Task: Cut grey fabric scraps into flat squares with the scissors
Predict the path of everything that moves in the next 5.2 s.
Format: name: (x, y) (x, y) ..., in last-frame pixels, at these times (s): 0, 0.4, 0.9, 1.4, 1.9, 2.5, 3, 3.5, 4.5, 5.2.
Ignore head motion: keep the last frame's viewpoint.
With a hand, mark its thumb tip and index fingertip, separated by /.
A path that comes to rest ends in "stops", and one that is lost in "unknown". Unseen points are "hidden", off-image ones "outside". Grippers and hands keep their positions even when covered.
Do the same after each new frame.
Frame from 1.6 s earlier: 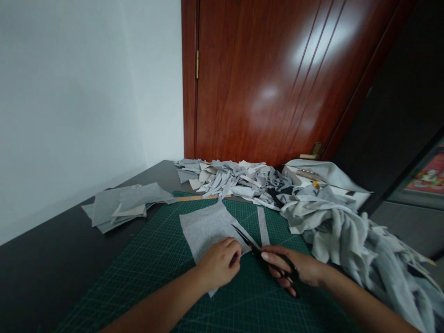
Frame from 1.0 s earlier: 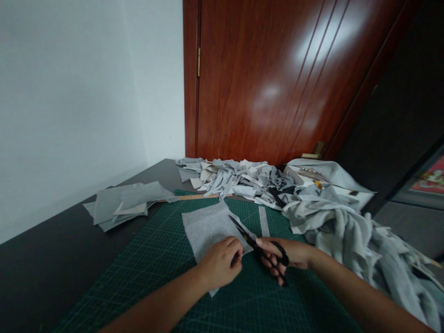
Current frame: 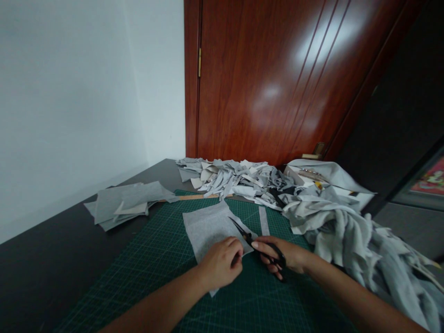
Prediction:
black scissors: (256, 247) (257, 248) (249, 237) (249, 237) (251, 239) (266, 252) (265, 254) (273, 260) (266, 266) (260, 265)
grey fabric piece: (214, 238) (215, 238) (215, 238) (215, 238) (216, 238) (208, 257) (204, 257) (205, 232) (204, 234) (202, 234)
L-shaped grey fabric offcut: hidden hidden hidden hidden hidden (254, 236) (254, 236) (257, 237) (259, 248) (259, 248)
left hand: (235, 261)/(241, 260) (235, 262)/(241, 260) (236, 262)/(242, 261) (236, 263)/(242, 262) (235, 261)/(241, 260) (232, 252)/(223, 260) (194, 221)/(196, 221) (222, 213)/(225, 206) (225, 243)/(227, 249) (224, 242)/(226, 248)
right hand: (252, 243)/(258, 253) (253, 238)/(260, 256) (244, 226)/(253, 246) (242, 227)/(250, 245) (244, 231)/(252, 244) (271, 244)/(274, 261) (270, 243)/(264, 261) (278, 246)/(273, 269) (270, 266)/(260, 270) (262, 261)/(261, 273)

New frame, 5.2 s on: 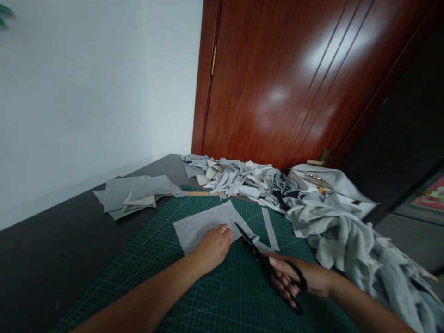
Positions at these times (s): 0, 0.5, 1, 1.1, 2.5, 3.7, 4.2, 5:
black scissors: (266, 263) (266, 262) (267, 265) (267, 265) (259, 254) (258, 252) (261, 257) (252, 244)
right hand: (269, 259)/(266, 271) (268, 257)/(266, 271) (270, 264)/(268, 275) (270, 265)/(269, 275) (259, 245)/(263, 264) (257, 246)/(262, 259) (261, 248)/(262, 264) (252, 233)/(256, 252)

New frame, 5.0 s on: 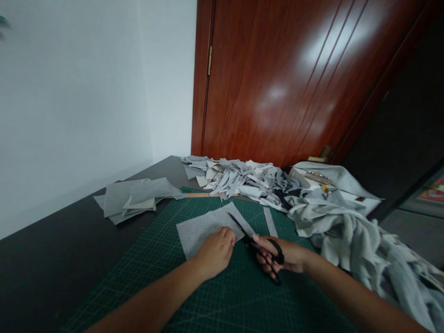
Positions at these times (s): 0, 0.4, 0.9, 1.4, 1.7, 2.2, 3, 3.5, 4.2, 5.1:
black scissors: (254, 245) (256, 247) (256, 247) (258, 253) (252, 241) (250, 238) (251, 239) (248, 234) (244, 231) hidden
right hand: (253, 234)/(258, 253) (254, 240)/(258, 253) (252, 242)/(259, 255) (256, 241)/(262, 260) (249, 230)/(258, 250) (246, 229)/(254, 247) (248, 232)/(255, 247) (246, 225)/(255, 242) (239, 223)/(247, 237) unknown

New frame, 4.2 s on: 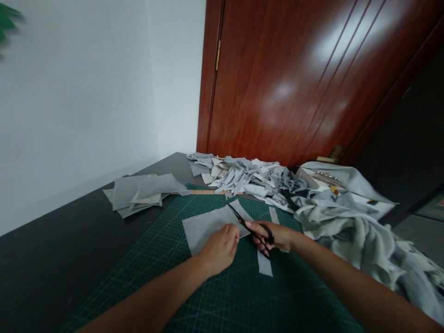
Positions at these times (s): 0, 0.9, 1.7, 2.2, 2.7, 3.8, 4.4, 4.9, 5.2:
black scissors: (250, 229) hidden (279, 243) (282, 245) (280, 246) (280, 275) (275, 273) (276, 269) (276, 269)
grey fabric piece: (214, 228) (217, 230) (226, 232) (221, 220) (218, 218) (216, 221) stops
narrow grey fabric strip: (274, 216) hidden (292, 222) stops
L-shaped grey fabric offcut: (264, 263) hidden (300, 246) stops
left hand: (233, 240)/(239, 242) (237, 244)/(242, 247) (224, 254)/(237, 251) (200, 219)/(213, 220) (230, 231)/(232, 234) (233, 231)/(234, 233) (238, 239)/(235, 233) stops

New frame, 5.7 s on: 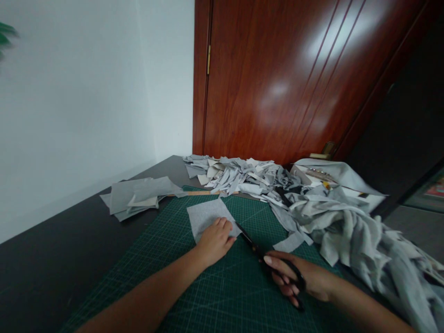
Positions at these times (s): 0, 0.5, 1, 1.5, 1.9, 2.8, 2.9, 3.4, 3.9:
black scissors: (268, 264) (268, 264) (267, 262) (258, 253) (258, 252) (257, 252) (259, 253) (252, 241) (251, 241)
right hand: (265, 258)/(273, 273) (264, 261)/(270, 273) (263, 251)/(266, 268) (255, 239)/(259, 257) (254, 241)/(260, 256) (252, 243)/(259, 257) (253, 242)/(260, 258) (248, 230)/(254, 248) (247, 229)/(253, 247)

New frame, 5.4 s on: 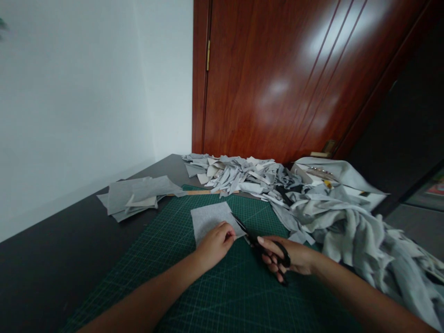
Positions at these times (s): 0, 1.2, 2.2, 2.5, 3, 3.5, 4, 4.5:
black scissors: (258, 246) (257, 244) (252, 236) (251, 235) (250, 234) (251, 234) (250, 231) (259, 230)
grey fabric piece: (214, 225) (218, 228) (220, 230) (219, 230) (219, 230) stops
left hand: (232, 237)/(234, 239) (237, 245)/(239, 246) (238, 247)/(240, 248) (237, 246)/(239, 248) (238, 247)/(240, 249) (239, 246)/(240, 249) (239, 247)/(240, 249) (238, 246)/(239, 245)
right hand: (256, 237)/(262, 254) (251, 236)/(259, 250) (246, 223)/(254, 243) (245, 224)/(252, 242) (244, 222)/(252, 241) (243, 223)/(252, 241) (241, 221)/(251, 237) (254, 217)/(257, 234)

